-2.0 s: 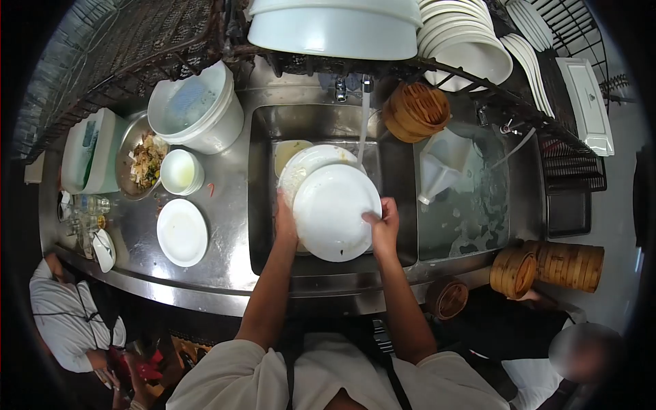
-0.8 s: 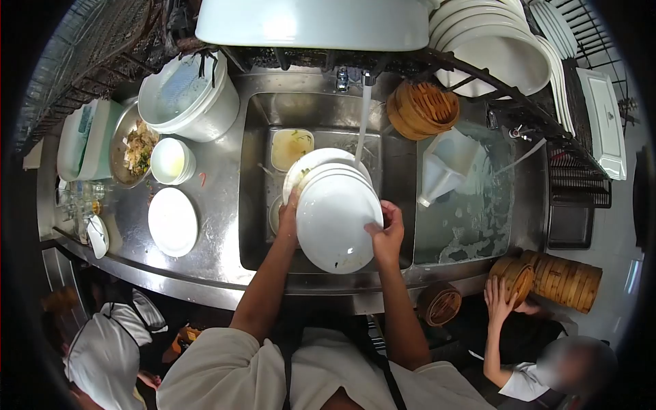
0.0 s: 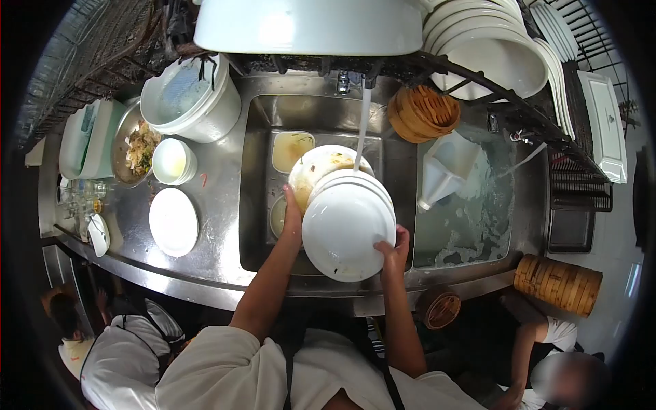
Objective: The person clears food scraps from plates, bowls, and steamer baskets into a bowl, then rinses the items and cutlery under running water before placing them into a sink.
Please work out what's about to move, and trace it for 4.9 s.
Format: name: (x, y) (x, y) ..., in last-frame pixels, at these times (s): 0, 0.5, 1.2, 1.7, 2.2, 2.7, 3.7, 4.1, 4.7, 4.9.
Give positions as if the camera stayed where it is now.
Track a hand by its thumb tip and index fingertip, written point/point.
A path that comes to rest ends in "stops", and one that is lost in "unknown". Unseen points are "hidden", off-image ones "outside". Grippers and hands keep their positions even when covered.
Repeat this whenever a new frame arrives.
stack of white plates: (345, 221) (338, 220) (331, 204) (349, 168) (356, 158) (345, 161) stops
round white plate: (173, 221) (173, 221) (173, 221) (173, 221) (175, 220) (187, 225) (251, 233) (350, 173) (350, 159) (350, 159)
square white bowl: (98, 235) (98, 235) (98, 235) (98, 235) (98, 235) (98, 235) (98, 235) (98, 234) (128, 236) (142, 237)
metal fork: hidden hidden hidden (97, 231) (97, 231) (97, 231) (97, 231) (97, 231) (119, 232) (134, 233)
left hand: (289, 185)/(313, 184) (290, 190)/(307, 190) (300, 177)/(310, 181) (334, 180)/(320, 176) (165, 224)/(152, 222) (157, 235)/(151, 229) (94, 163)/(90, 152) (98, 247)/(90, 246) (113, 245)/(113, 240) (114, 222)/(121, 227)
right hand: (380, 241)/(387, 223) (371, 240)/(370, 222) (356, 204)/(348, 199) (357, 189)/(353, 182) (357, 173)/(351, 170) (240, 215)/(245, 207) (278, 241)/(283, 238) (368, 181)/(365, 181) (284, 195)/(284, 190) (168, 232)/(179, 223)

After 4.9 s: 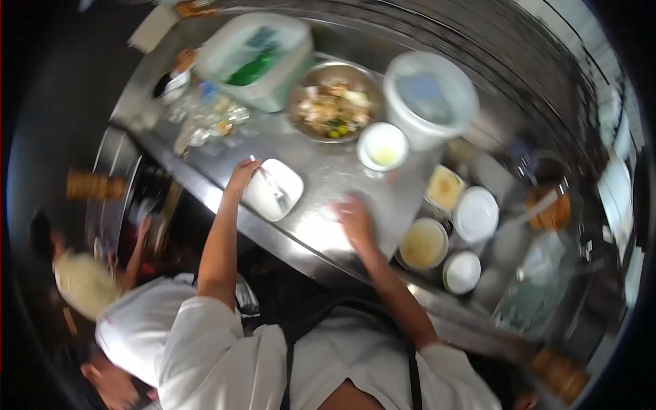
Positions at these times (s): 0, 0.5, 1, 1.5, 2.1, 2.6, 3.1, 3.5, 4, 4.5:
square white bowl: (273, 190) (442, 224) (449, 188) stops
metal fork: (270, 181) (331, 206) (404, 136) hidden hidden hidden hidden hidden hidden hidden
metal fork: hidden hidden hidden hidden (192, 87) (192, 87) (198, 80) (203, 74) hidden hidden
left hand: (255, 159)/(258, 168) (321, 175)/(325, 182) (354, 118)/(361, 120) (250, 50)/(246, 51) (152, 104)/(153, 112) (177, 92)/(177, 94) (172, 77)/(174, 80) (161, 82)/(160, 82) (172, 71)/(172, 74) (173, 72)/(176, 72)
right hand: (341, 208)/(349, 202) (450, 234)/(454, 232) (447, 221)/(443, 219) (417, 240)/(413, 239) (192, 108)/(196, 111) (165, 72)/(170, 70) (174, 65)/(178, 63) (173, 64)/(178, 65) (194, 36)/(199, 35) (220, 47)/(223, 45)

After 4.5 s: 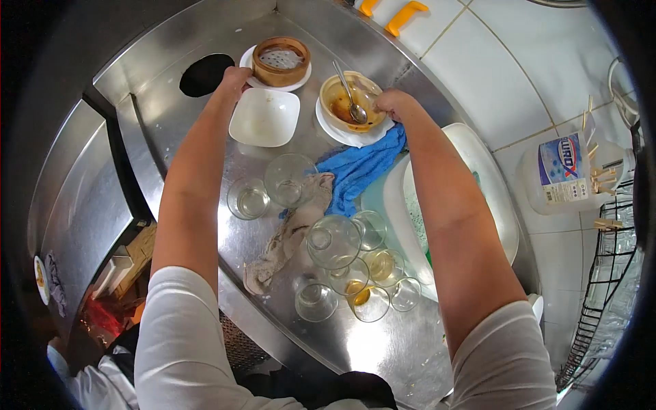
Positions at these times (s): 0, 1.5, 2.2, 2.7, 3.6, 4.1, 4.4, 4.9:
metal fork: hidden hidden hidden (438, 371) (463, 351) (474, 352) hidden hidden
bamboo steamer basket: (281, 60) (169, 243) (396, 359) (420, 369) stops
round white plate: (275, 72) (210, 257) (392, 356) (412, 359) stops
tan clay pot: (353, 101) (432, 97) (452, 398) (441, 389) stops
round white plate: (350, 120) (409, 153) (434, 390) (427, 382) stops
metal spoon: (350, 95) (455, 110) (455, 389) (455, 389) (453, 393) (469, 386) (478, 382) (494, 373)
perforated steamer liner: (280, 58) (168, 281) (412, 365) stops
left hand: (251, 71)/(253, 73) (118, 278)/(115, 239) (382, 347)/(386, 337) (451, 390)/(456, 384) (457, 399)/(456, 395) (497, 383)/(493, 381) (488, 385)/(482, 382) (485, 391)/(481, 389)
right hand: (369, 106)/(378, 108) (484, 124)/(482, 127) (457, 403)/(457, 397) (456, 403)/(453, 402) (496, 379)/(495, 377) (498, 373)/(495, 375) (498, 369)/(493, 365) (482, 381)/(479, 378)

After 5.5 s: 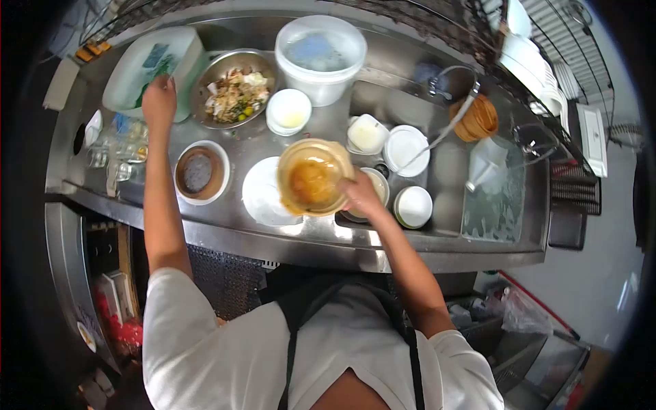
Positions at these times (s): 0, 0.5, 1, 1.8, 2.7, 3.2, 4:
tan clay pot: (314, 177) (429, 138) (440, 127) (434, 139) (445, 126) (439, 148) (302, 176)
round white plate: (271, 192) (271, 192) (271, 192) (271, 192) (338, 161) (407, 150) (408, 153)
white paper doily: (269, 193) (273, 189) (390, 157) (253, 78) stops
left hand: (172, 77)/(167, 79) (297, 206)/(284, 187) (390, 143)/(391, 144) (261, 151)/(242, 152) (321, 170)/(306, 166) (404, 152)/(402, 151) (181, 186)/(178, 188)
right hand: (341, 181)/(341, 177) (433, 152)/(429, 148) (455, 137)/(450, 130) (443, 152)/(434, 148) (457, 132)/(461, 119) (450, 158)/(447, 151) (324, 173)/(326, 170)

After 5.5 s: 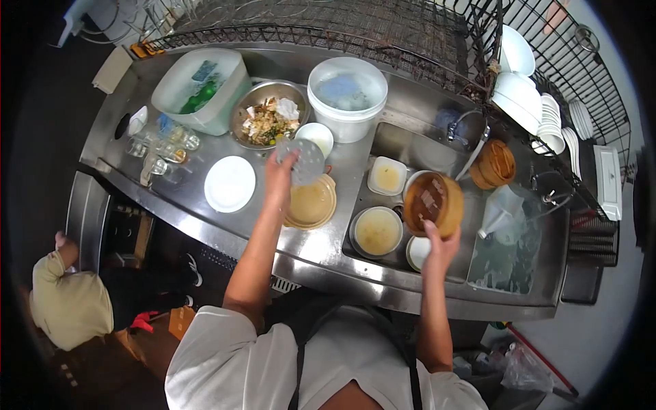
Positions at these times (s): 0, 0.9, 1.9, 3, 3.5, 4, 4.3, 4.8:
bamboo steamer basket: (432, 203) (449, 183) (450, 193) (456, 189) (458, 188) (470, 176) (509, 150) (504, 154)
perforated steamer liner: (301, 161) (343, 90) stops
left hand: (296, 152)/(296, 147) (411, 179)/(404, 178) (283, 95)/(260, 79) (441, 180)/(443, 179) (446, 186)/(445, 169) (451, 168)/(445, 171) (453, 185)/(447, 181) (283, 207)/(273, 207)
right hand: (429, 224)/(445, 214) (460, 189)/(466, 185) (463, 200)/(463, 198) (471, 199)/(477, 192) (468, 193)/(465, 187) (482, 177)/(500, 171) (524, 154)/(522, 162) (484, 190)/(482, 188)

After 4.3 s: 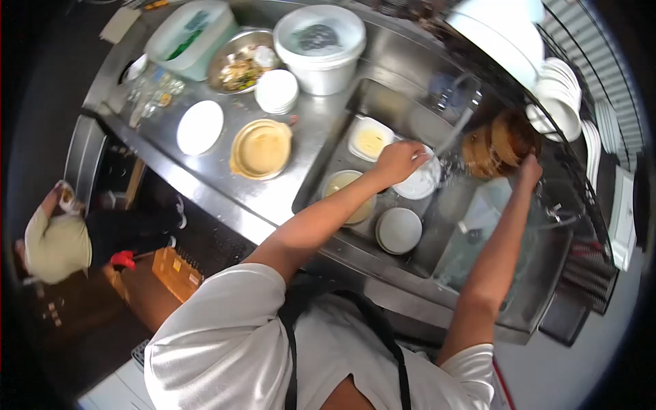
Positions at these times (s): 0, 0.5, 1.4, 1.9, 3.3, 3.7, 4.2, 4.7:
square white bowl: (136, 68) (136, 68) (136, 68) (136, 68) (135, 68) (127, 54) (278, 149) (423, 164)
round white plate: (200, 127) (200, 127) (198, 124) (265, 139) hidden (405, 176) stops
left hand: (426, 158)/(421, 152) (244, 154)/(238, 154) (188, 139)/(182, 141) (209, 122)/(221, 118) (127, 78)/(132, 82) (113, 65)/(116, 63) (231, 128)/(242, 123) (214, 160)/(220, 154)
right hand: (531, 147)/(528, 157) (471, 175)/(468, 172) (342, 163)/(339, 161) (296, 153)/(308, 151) (336, 214)/(332, 215) (240, 159)/(247, 159) (288, 160)/(298, 157) (426, 177)/(434, 176)

